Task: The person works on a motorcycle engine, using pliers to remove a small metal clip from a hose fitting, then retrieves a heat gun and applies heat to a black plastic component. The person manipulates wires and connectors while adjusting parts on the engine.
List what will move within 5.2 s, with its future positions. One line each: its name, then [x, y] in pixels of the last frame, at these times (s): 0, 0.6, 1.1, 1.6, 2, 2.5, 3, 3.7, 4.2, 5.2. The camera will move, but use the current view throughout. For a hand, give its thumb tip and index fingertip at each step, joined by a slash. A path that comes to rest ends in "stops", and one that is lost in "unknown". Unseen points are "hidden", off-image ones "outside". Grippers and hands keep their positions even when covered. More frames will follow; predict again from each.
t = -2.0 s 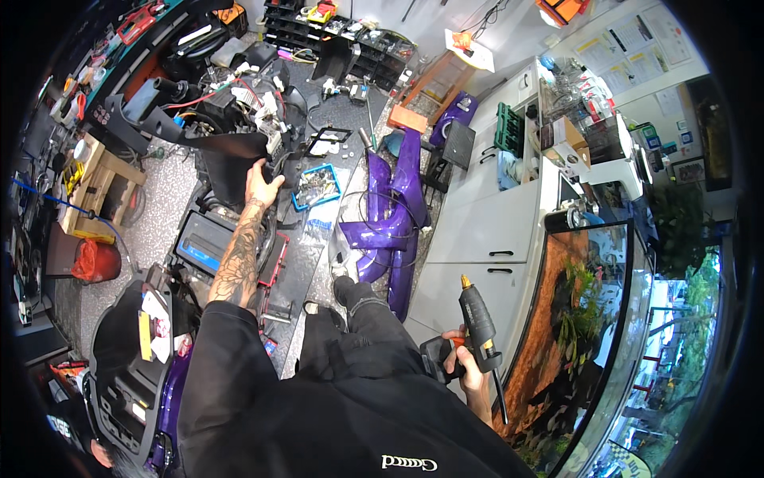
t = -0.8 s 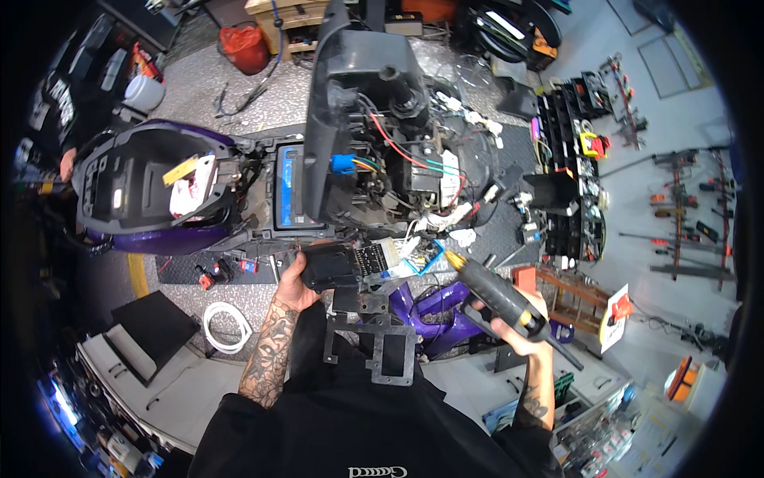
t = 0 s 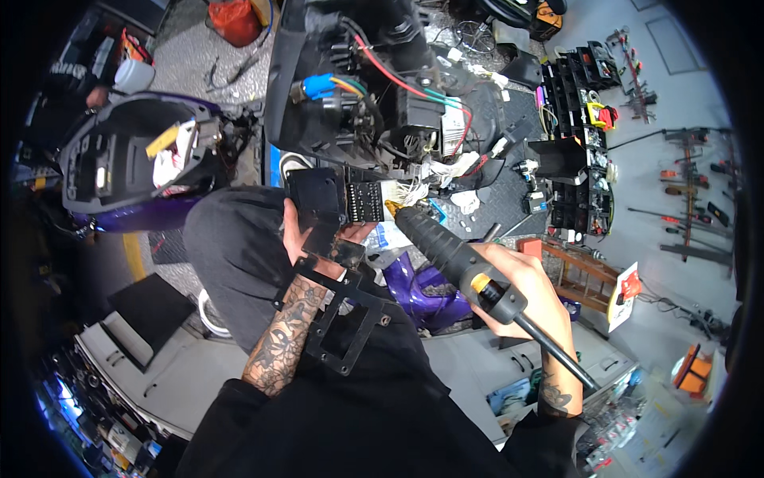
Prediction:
black hot glue gun with brass nozzle: [461, 264] [434, 240] [419, 244] [420, 248] [419, 248] [415, 254] [415, 253] [417, 261] [420, 255] [425, 265]
black electrical module on metal bracket: [322, 238] [340, 243] [336, 249] [334, 250] stops
left hand: [281, 201]/[345, 191] [291, 209]/[347, 190] [286, 214]/[346, 216] [283, 217]/[340, 218] [283, 216]/[345, 220] [281, 218]/[350, 221] [276, 221]/[344, 218] [276, 219]/[345, 213] [275, 218]/[346, 223] [278, 217]/[341, 214]
right hand: [473, 299]/[464, 252] [458, 280]/[447, 240] [440, 277]/[430, 244] [444, 284]/[435, 247] [435, 290]/[431, 258] [429, 295]/[429, 270] [430, 295]/[426, 266] [436, 301]/[427, 263] [433, 298]/[431, 268] [446, 306]/[438, 271]

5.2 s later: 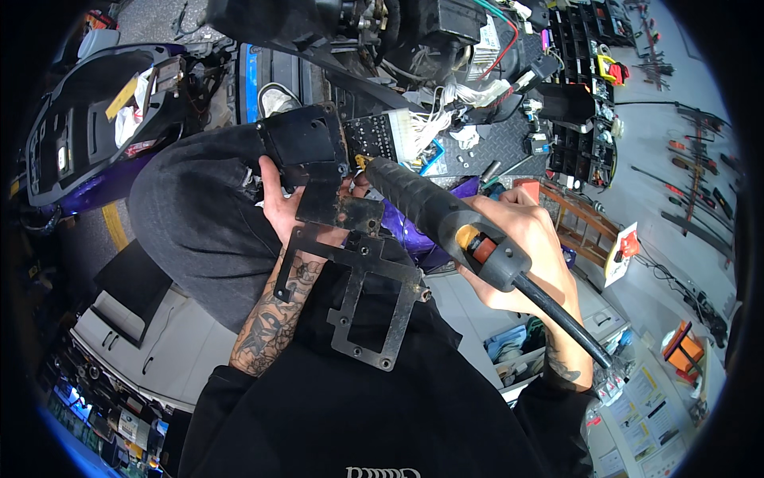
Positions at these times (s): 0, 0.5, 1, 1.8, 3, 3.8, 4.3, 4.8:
black hot glue gun with brass nozzle: [444, 216] [446, 214] [446, 219] [456, 187] [449, 213] [457, 184] [462, 193] [464, 186]
right hand: [470, 268]/[462, 225] [472, 262]/[465, 222] [478, 269]/[466, 224] [481, 241]/[483, 212] [488, 265]/[472, 211] [485, 238]/[486, 204] [491, 249]/[490, 211] [493, 244]/[489, 201]

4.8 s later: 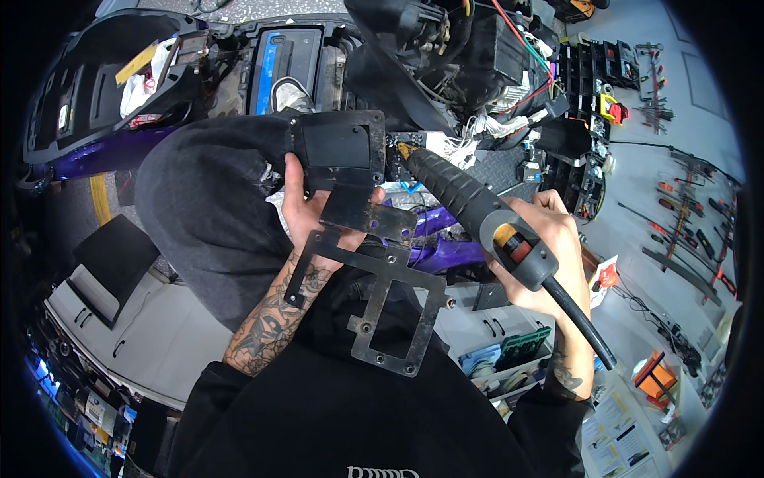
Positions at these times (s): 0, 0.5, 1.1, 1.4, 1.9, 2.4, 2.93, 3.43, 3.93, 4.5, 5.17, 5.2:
black hot glue gun with brass nozzle: [479, 209] [488, 208] [490, 207] [482, 202] [497, 201] [501, 204] [503, 209] [502, 215] [494, 217] [490, 229] [496, 218] [496, 217]
right hand: [498, 265]/[500, 225] [503, 260]/[500, 216] [503, 260]/[500, 212] [499, 257]/[496, 211] [506, 259]/[507, 219] [512, 259]/[512, 220] [515, 262]/[514, 224] [517, 269]/[513, 228] [506, 265]/[500, 221] [505, 272]/[498, 229] [517, 262]/[507, 218] [517, 262]/[507, 218]

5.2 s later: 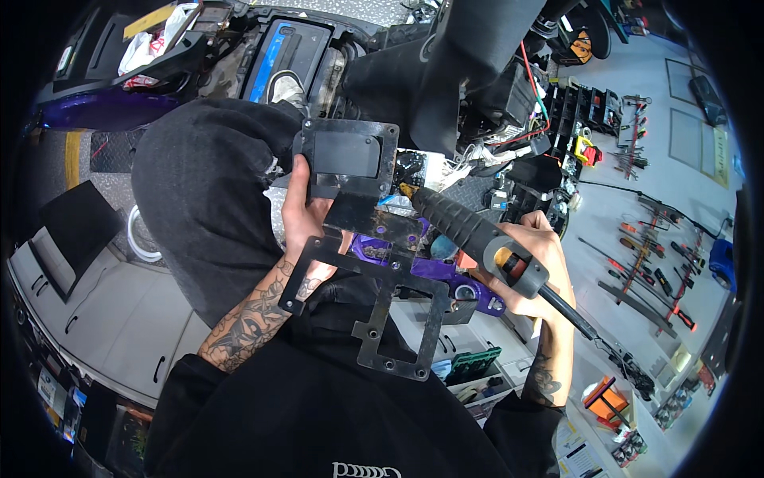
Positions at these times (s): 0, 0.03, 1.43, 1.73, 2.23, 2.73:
black hot glue gun with brass nozzle: [477, 239] [477, 239] [481, 236] [484, 231] [486, 238] [494, 239]
left hand: [292, 158]/[346, 155] [291, 158]/[347, 156] [298, 164]/[331, 157] [302, 168]/[329, 157] [300, 173]/[336, 159] [301, 175]/[328, 160]
right hand: [492, 281]/[488, 241] [491, 281]/[487, 241] [500, 281]/[491, 237] [502, 276]/[495, 233] [503, 281]/[493, 239] [509, 276]/[498, 235]

